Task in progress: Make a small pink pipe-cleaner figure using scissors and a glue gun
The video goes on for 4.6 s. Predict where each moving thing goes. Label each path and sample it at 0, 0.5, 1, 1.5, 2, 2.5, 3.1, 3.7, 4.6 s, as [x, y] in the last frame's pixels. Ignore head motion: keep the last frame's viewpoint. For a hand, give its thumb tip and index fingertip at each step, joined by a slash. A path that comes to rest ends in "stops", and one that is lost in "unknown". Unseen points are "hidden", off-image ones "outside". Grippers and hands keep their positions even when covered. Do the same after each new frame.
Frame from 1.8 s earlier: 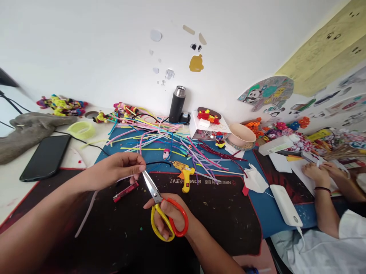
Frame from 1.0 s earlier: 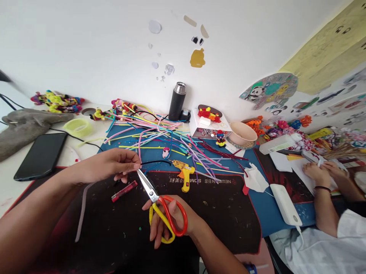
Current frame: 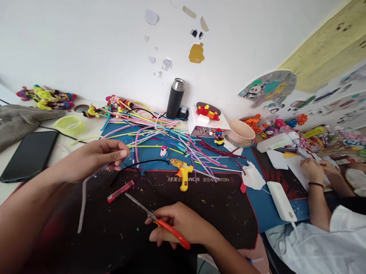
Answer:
scissors with red and yellow handles: [160, 222] [125, 216] [128, 212] stops
pale pink pipe cleaner: [86, 181] [113, 177] [123, 180] [124, 180] [121, 178] [120, 181] [116, 185] [114, 184] [117, 186]
left hand: [135, 156]/[122, 162] [156, 152]/[156, 151] [159, 156]/[158, 148] [156, 155]/[156, 145] [158, 157]/[152, 163] [157, 156]/[151, 164] [158, 160]/[152, 167] [158, 160]/[152, 166] [158, 157]/[152, 160]
right hand: [150, 241]/[146, 231] [128, 220]/[134, 211] [162, 153]/[159, 154] [152, 155]/[149, 155] [155, 154]/[155, 156] [161, 157]/[157, 155] [157, 160]/[155, 160] [156, 161]/[157, 163] [159, 157]/[158, 157]

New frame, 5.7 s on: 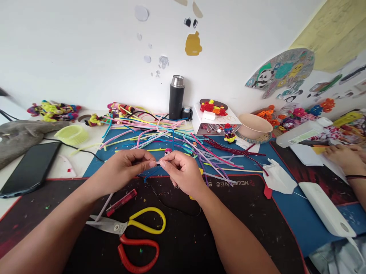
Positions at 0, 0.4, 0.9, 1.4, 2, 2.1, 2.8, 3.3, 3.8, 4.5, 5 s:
pale pink pipe cleaner: [111, 196] [108, 196] [109, 196] [106, 197] [107, 195] [108, 195] [104, 197] [157, 164] [158, 164] [155, 157] [158, 161]

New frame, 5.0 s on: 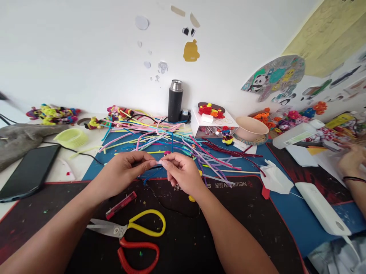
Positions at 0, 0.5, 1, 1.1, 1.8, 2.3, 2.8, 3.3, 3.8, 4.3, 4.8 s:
pale pink pipe cleaner: [158, 163] [102, 191] [103, 189] [105, 186] [114, 181] [119, 182] [114, 197] [112, 204] [157, 153] stops
red lighter: [121, 205] [121, 205] [114, 211] [116, 211] [159, 153] [166, 149] [164, 151] [162, 154] [161, 157] stops
left hand: [159, 161]/[157, 167] [144, 146]/[142, 149] [140, 144]/[142, 143] [140, 143]/[141, 143] [144, 144]/[141, 148] [150, 146]/[144, 153] [150, 153]/[150, 154] [149, 156]/[152, 155] [151, 158]/[155, 156] stops
right hand: [159, 161]/[160, 163] [150, 172]/[150, 177] [116, 212]/[125, 202] [115, 213]/[125, 204] [150, 156]/[156, 158] [164, 144]/[153, 154] [161, 147]/[159, 162] [153, 153]/[165, 170] [152, 158]/[162, 172] stops

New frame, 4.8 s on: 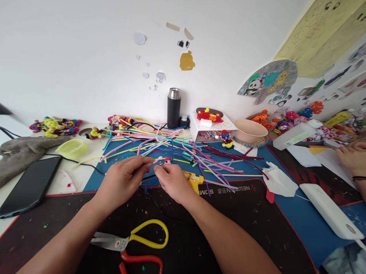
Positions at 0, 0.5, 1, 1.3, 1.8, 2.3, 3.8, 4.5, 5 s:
pale pink pipe cleaner: [157, 160] [154, 162] [121, 194] [122, 194] [153, 158] [156, 159] [157, 160] [152, 159] [154, 160]
left hand: [150, 164]/[155, 164] [153, 163]/[152, 169] [151, 167]/[148, 178] [153, 168]/[150, 177] [150, 161]/[150, 161] [147, 164]/[153, 162] [147, 165]/[155, 163] [153, 160]/[150, 158] [155, 163]/[150, 160]

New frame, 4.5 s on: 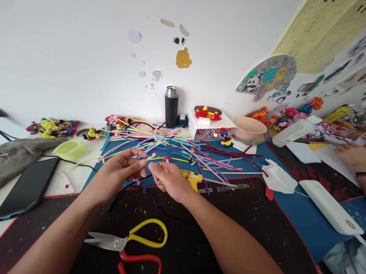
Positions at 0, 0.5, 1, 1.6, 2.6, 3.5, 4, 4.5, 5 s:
pale pink pipe cleaner: [149, 158] [151, 160] [151, 164] [138, 158] stops

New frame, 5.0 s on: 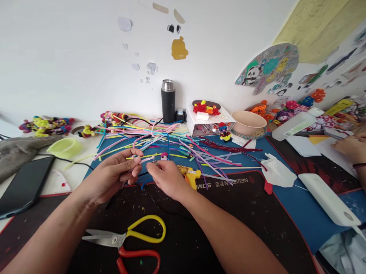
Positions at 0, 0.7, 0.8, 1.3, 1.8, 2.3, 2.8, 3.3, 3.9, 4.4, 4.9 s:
pale pink pipe cleaner: [132, 158] [129, 157] [130, 154] [79, 202] [141, 158] [145, 157] [140, 153] [142, 152] [145, 154] [148, 156] [150, 159]
red lighter: [155, 162] [157, 158] [157, 157] [167, 151] [167, 151] [167, 151] [169, 149] [163, 154] [156, 161] stops
left hand: [144, 158]/[141, 156] [141, 155]/[139, 154] [142, 154]/[139, 153] [144, 158]/[139, 156] [147, 158]/[142, 155] [149, 158]/[145, 160] [145, 151]/[143, 153] [146, 152]/[145, 157] [147, 154]/[146, 160] [150, 157]/[148, 164] [153, 162]/[148, 165]
right hand: [146, 164]/[157, 177] [145, 156]/[156, 172] [147, 154]/[156, 171] [157, 146]/[158, 158] [155, 150]/[158, 156] [154, 149]/[159, 156] [159, 145]/[168, 160] [153, 148]/[156, 163] [145, 158]/[155, 175] [148, 163]/[155, 177] [147, 165]/[150, 178]

